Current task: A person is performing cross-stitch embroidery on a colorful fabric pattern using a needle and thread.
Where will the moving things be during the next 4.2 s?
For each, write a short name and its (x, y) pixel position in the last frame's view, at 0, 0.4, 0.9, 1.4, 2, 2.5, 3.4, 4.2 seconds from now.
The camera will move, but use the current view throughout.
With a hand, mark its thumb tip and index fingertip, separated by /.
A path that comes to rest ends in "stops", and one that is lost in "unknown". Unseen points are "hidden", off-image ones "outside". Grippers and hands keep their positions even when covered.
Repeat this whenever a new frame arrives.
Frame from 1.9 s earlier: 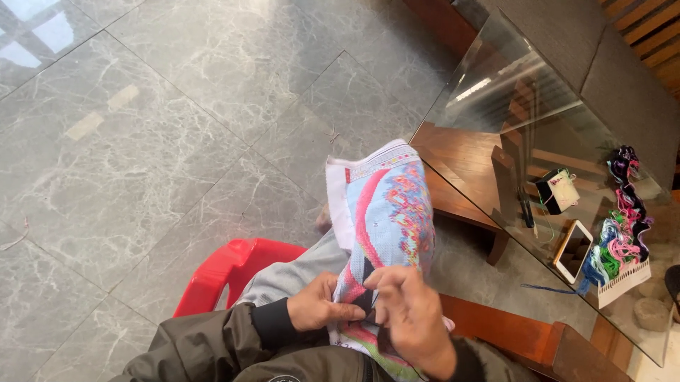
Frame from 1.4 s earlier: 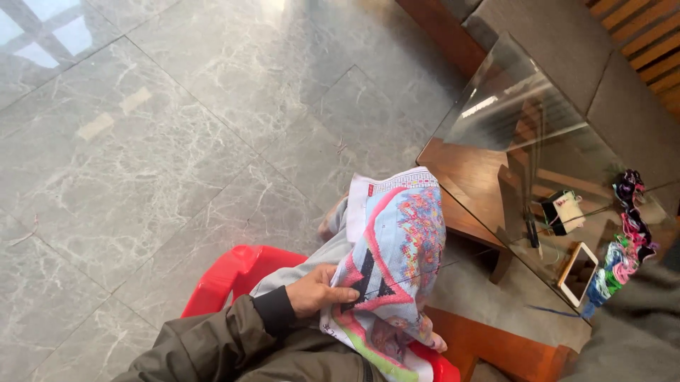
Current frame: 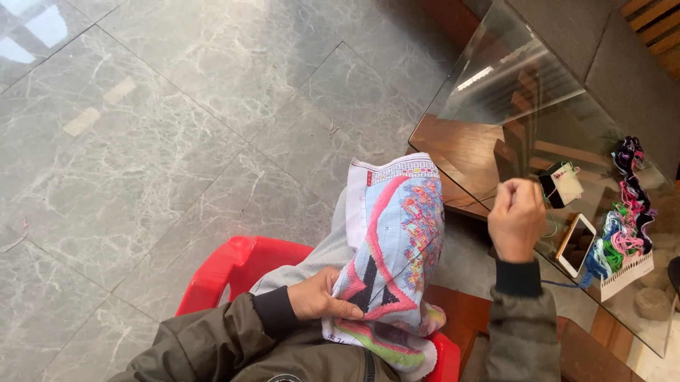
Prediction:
needle with black thread: (497, 188) (380, 310) (383, 300) (372, 306) (372, 307) (371, 304) (368, 304) (373, 311)
left hand: (361, 318)/(366, 310) (371, 322)/(370, 313) (369, 310)/(361, 309) (368, 313)/(359, 311) (369, 313)/(360, 312) (364, 304)/(354, 311) (363, 303)/(362, 308) (369, 318)/(364, 311)
right hand: (506, 189)/(509, 192) (390, 314)/(380, 311) (393, 304)/(385, 300) (383, 313)/(377, 301) (386, 313)/(377, 303) (382, 309)/(375, 300) (378, 308)/(372, 302) (379, 305)/(377, 312)

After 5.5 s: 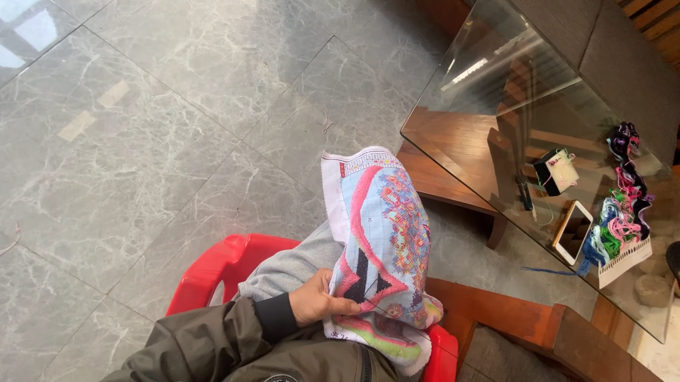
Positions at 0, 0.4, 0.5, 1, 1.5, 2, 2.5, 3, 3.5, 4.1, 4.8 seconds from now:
needle with black thread: hidden (377, 304) (365, 303) (397, 359) (431, 310) (371, 301) (371, 301) (371, 299) (368, 297) stops
left hand: (362, 310)/(364, 299) (362, 314)/(364, 302) (360, 313)/(358, 306) (361, 312)/(362, 302) (364, 303)/(361, 297) (366, 309)/(356, 310) (367, 310)/(354, 310) (365, 303)/(349, 308) (360, 294)/(343, 301) (358, 298)/(361, 292) (358, 299)/(362, 292)

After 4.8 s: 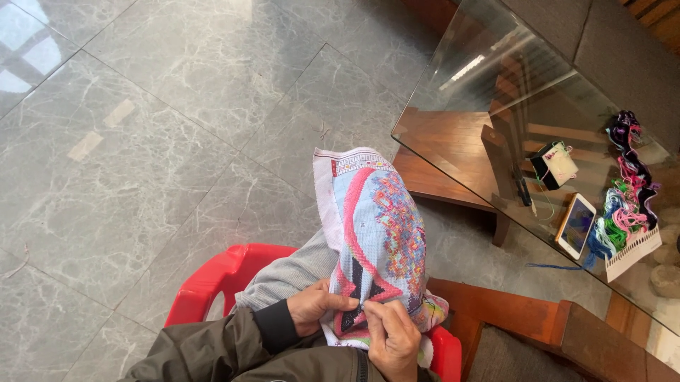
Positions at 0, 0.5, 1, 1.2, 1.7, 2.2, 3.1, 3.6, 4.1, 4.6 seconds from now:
needle with black thread: (361, 306) (359, 306) (354, 292) (364, 242) outside (378, 299) (449, 224) (420, 276) (364, 303) (363, 303)
left hand: (358, 305)/(361, 298) (344, 302)/(334, 307) (347, 305)/(332, 305) (344, 303)/(335, 303) (344, 308)/(352, 297) (359, 319)/(363, 309) (355, 317)/(349, 310) (357, 310)/(347, 308) stops
right hand: (368, 309)/(366, 304) (363, 303)/(366, 307) (365, 296)/(363, 305) (371, 238)/(367, 247) outside (386, 303)/(378, 291) (458, 217)/(456, 226) (423, 281)/(417, 277) (373, 308)/(367, 297) (373, 305)/(367, 297)

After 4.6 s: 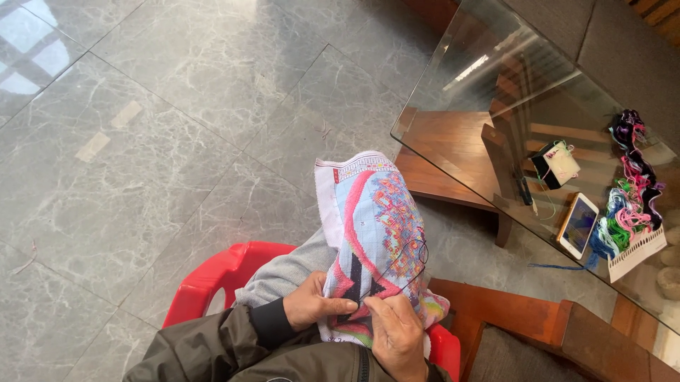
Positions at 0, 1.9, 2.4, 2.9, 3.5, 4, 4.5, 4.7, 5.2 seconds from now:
needle with black thread: (363, 302) (391, 364) hidden hidden (366, 308) stops
right hand: (374, 305)/(368, 297) outside unknown

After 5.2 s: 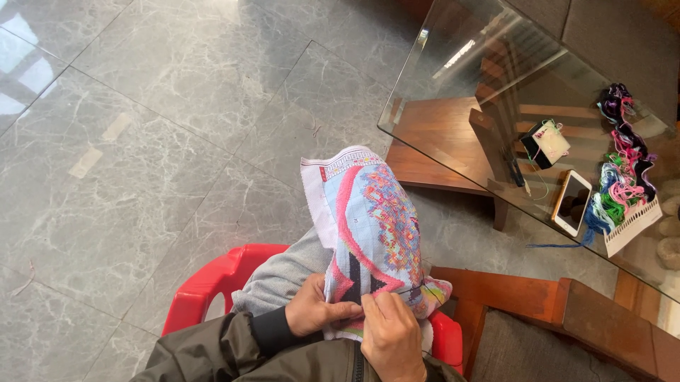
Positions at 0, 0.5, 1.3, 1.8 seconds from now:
left hand: (361, 310)/(341, 312) (354, 293)/(358, 294) stops
right hand: (373, 303)/(367, 303) (368, 300)/(365, 298) (362, 302)/(359, 297) (360, 297)/(361, 298)

